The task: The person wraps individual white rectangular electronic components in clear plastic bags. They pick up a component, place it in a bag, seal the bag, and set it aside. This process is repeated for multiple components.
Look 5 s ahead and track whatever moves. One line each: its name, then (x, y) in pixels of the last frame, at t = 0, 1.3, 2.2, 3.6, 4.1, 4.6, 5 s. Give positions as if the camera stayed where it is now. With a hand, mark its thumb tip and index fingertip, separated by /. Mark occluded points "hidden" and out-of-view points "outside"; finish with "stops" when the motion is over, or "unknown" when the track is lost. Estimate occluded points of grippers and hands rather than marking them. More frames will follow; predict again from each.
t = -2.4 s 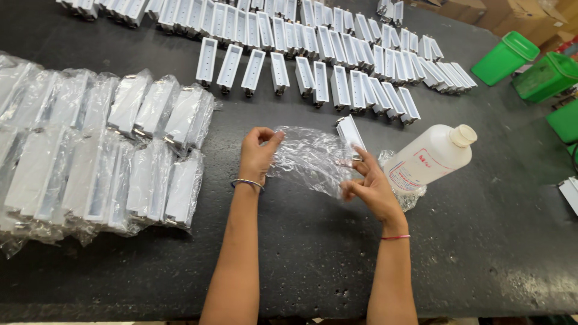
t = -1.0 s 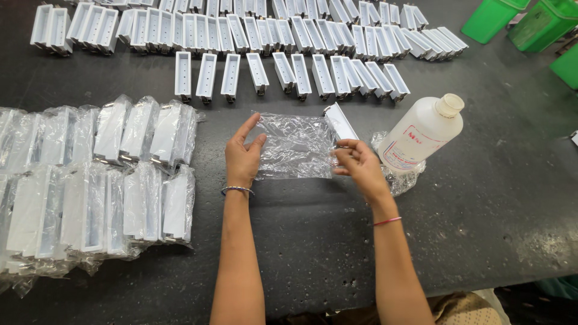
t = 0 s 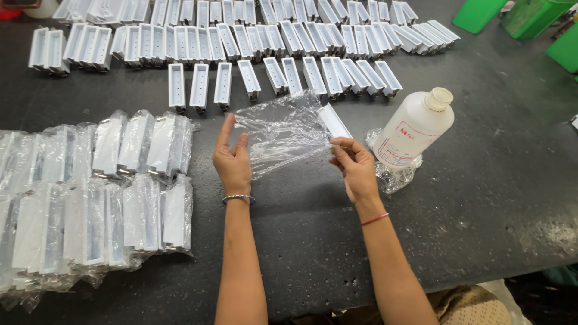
clear plastic bag: (282, 132) (291, 151) (266, 138) (261, 135) (280, 137) (282, 144) (281, 144)
white rectangular component: (334, 124) (334, 124) (334, 124) (316, 157) (309, 144) (302, 141) (290, 144)
left hand: (248, 135)/(232, 117) (251, 133)/(234, 119) (286, 151)/(286, 134) (294, 139)/(290, 130) (321, 147)/(318, 140) (333, 150)/(332, 143) (335, 153)/(334, 144)
right hand: (337, 147)/(333, 143) (328, 155)/(325, 160) (338, 144)/(354, 131) (337, 159)/(333, 164) (324, 165)/(326, 162) (329, 160)/(326, 157) (323, 161)/(325, 168)

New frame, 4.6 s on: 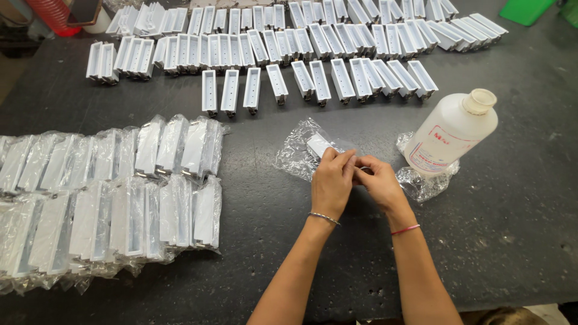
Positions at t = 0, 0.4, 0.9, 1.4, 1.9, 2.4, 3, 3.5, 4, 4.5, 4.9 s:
clear plastic bag: (302, 151) (301, 151) (326, 159) (322, 154) (325, 148) (313, 132) (341, 142) (318, 164) (322, 170) (340, 170) (336, 170)
white rectangular component: (322, 149) (309, 152) (310, 156) (310, 154) (307, 149) (298, 146) (335, 158) (331, 177) (327, 180) (337, 178) (332, 182)
left hand: (353, 158)/(353, 151) (356, 162)/(356, 152) (309, 145)/(307, 136) (292, 150)/(278, 141) (306, 148)/(283, 136) (291, 138)/(291, 133) (325, 161)/(316, 146) (295, 143)/(287, 139) (323, 154)/(313, 154) (334, 164)/(336, 148) (340, 161)/(326, 148)
right hand: (351, 168)/(348, 165) (344, 169)/(347, 175) (358, 163)/(351, 159) (320, 179)/(325, 167) (325, 174)/(322, 162) (337, 163)/(355, 138) (358, 155)/(355, 146) (346, 160)/(341, 151) (344, 161)/(335, 153) (355, 158)/(347, 151) (351, 164)/(343, 152)

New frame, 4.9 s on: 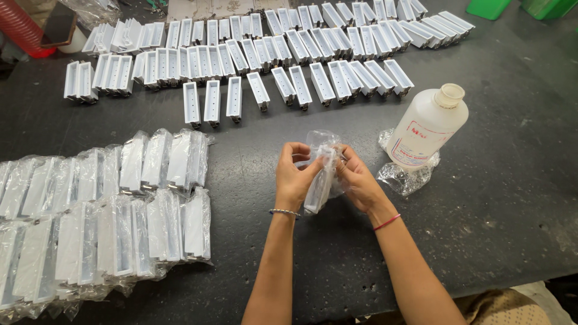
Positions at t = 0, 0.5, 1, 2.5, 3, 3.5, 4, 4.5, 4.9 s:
clear plastic bag: (322, 168) (318, 169) (336, 167) (309, 166) (312, 170) (319, 177) (337, 162) (345, 163) (346, 167)
white rectangular component: (320, 181) (314, 178) (333, 178) (305, 180) (307, 183) (316, 187) (333, 169) (340, 168) (341, 170)
left hand: (325, 159)/(311, 148) (319, 155)/(317, 145) (334, 164)/(329, 148) (310, 163)/(305, 151) (309, 167)/(303, 156) (324, 168)/(313, 161) (342, 167)/(329, 149) (347, 171)/(348, 150) (350, 173)/(355, 158)
right hand: (337, 161)/(328, 150) (336, 162)/(325, 150) (340, 159)/(337, 146) (331, 154)/(325, 147) (340, 160)/(325, 152) (336, 166)/(329, 157) (350, 157)/(341, 152) (351, 157)/(350, 151) (350, 160)/(352, 158)

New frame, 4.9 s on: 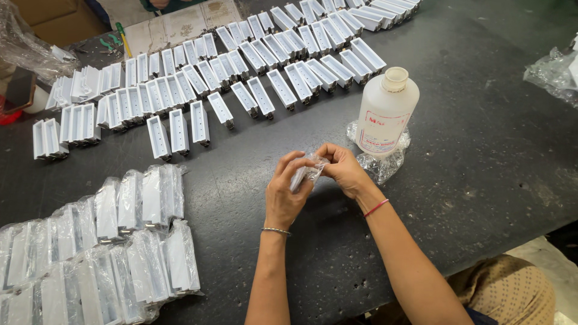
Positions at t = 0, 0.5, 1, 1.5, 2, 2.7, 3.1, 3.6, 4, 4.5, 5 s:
clear plastic bag: (308, 172) (304, 174) (300, 178) (303, 179) (298, 181) (299, 179) (302, 181) (297, 182) (300, 184) (306, 181) (346, 178)
white rectangular component: (303, 176) (301, 178) (297, 181) (302, 188) (298, 189) (299, 189) (302, 191) (297, 192) (299, 194) (307, 192) (345, 181)
left hand: (311, 178)/(310, 162) (309, 178)/(311, 166) (306, 181)/(304, 165) (311, 177)/(306, 165) (306, 179)/(307, 173) (305, 174)/(290, 156) (308, 175)/(296, 161) (304, 174)/(294, 163) (305, 176)/(296, 165) (313, 175)/(298, 162) (352, 186)/(341, 174)
right hand: (313, 163)/(315, 160) (319, 163)/(309, 162) (307, 168)/(301, 159) (305, 160)/(299, 159) (303, 164)/(296, 161) (308, 161)/(301, 160) (312, 162)/(309, 154) (318, 166)/(311, 159) (318, 169)/(314, 160) (316, 174)/(313, 161) (355, 177)/(350, 167)

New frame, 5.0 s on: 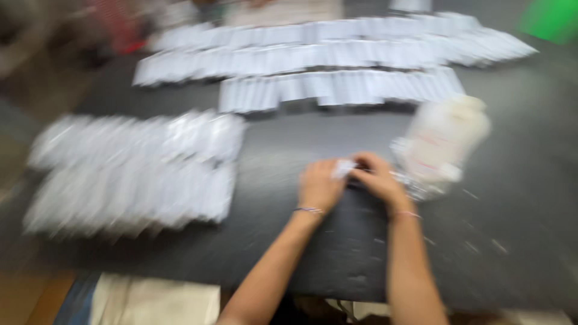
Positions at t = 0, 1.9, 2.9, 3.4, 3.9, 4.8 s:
white plastic bottle with red label: (444, 140) (444, 140) (444, 140) (444, 140) (447, 137) (414, 120)
clear plastic bag: (423, 188) (423, 188) (423, 188) (423, 188) (423, 188) (312, 124)
left hand: (344, 175)/(339, 163) (75, 81)/(58, 62) (363, 48)/(361, 14) unknown
right hand: (351, 172)/(352, 163) (322, 165)/(324, 163) (326, 161)/(326, 157) (389, 136)/(468, 127) (410, 139)/(469, 135) (385, 130)/(443, 120)

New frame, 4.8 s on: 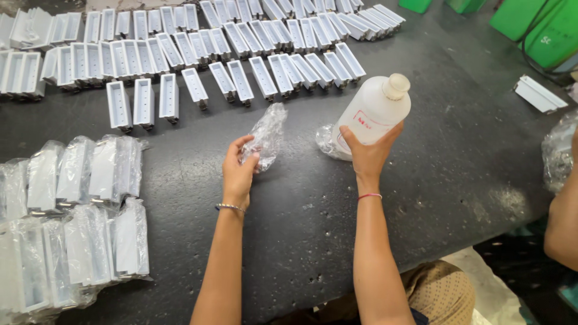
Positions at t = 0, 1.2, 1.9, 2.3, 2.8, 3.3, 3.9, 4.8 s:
clear plastic bag: (266, 137) (250, 123) (248, 147) (246, 150) (281, 137) (305, 154) (287, 151) (218, 163)
left hand: (258, 156)/(254, 139) (237, 139)/(249, 141) (232, 151)/(234, 140) (244, 147)/(245, 137) (296, 170)/(298, 167) (318, 201)/(318, 203) (288, 171)/(281, 162) (180, 155)/(179, 155)
right hand: (342, 129)/(395, 110) (250, 154)/(258, 133) (283, 143)/(287, 139) (267, 149)/(269, 145) (282, 153)/(287, 140) (288, 142)/(297, 134) (263, 163)/(296, 115) (262, 178)/(257, 168)

